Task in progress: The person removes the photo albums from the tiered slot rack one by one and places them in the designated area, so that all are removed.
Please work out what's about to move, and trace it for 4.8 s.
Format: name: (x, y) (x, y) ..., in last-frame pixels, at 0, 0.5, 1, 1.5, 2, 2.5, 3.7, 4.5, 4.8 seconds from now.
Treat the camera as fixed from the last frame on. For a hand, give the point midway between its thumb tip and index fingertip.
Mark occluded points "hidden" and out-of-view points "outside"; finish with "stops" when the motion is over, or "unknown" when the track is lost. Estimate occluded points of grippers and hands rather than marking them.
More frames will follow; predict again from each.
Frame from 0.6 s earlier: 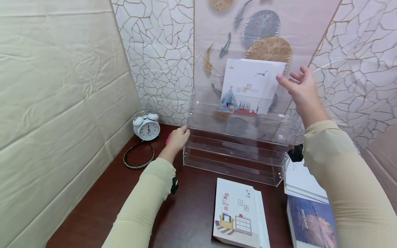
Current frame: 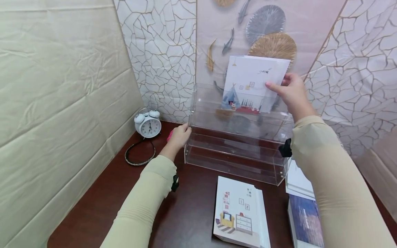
stack of white photo albums with tent illustration: (254, 85) (254, 84) (251, 78) (260, 66) (278, 50) (263, 94) (202, 191) (184, 194) (185, 195)
right hand: (275, 80) (273, 80) (273, 69) (285, 58) (304, 52) (290, 92) (217, 172) (207, 180) (208, 184)

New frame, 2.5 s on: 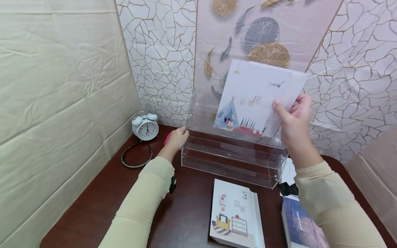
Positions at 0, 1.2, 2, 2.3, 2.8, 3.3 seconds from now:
stack of white photo albums with tent illustration: (259, 99) (198, 193) (181, 196) (181, 197) (181, 198) hidden
right hand: (284, 98) (214, 174) (204, 182) (205, 186) (201, 191) unknown

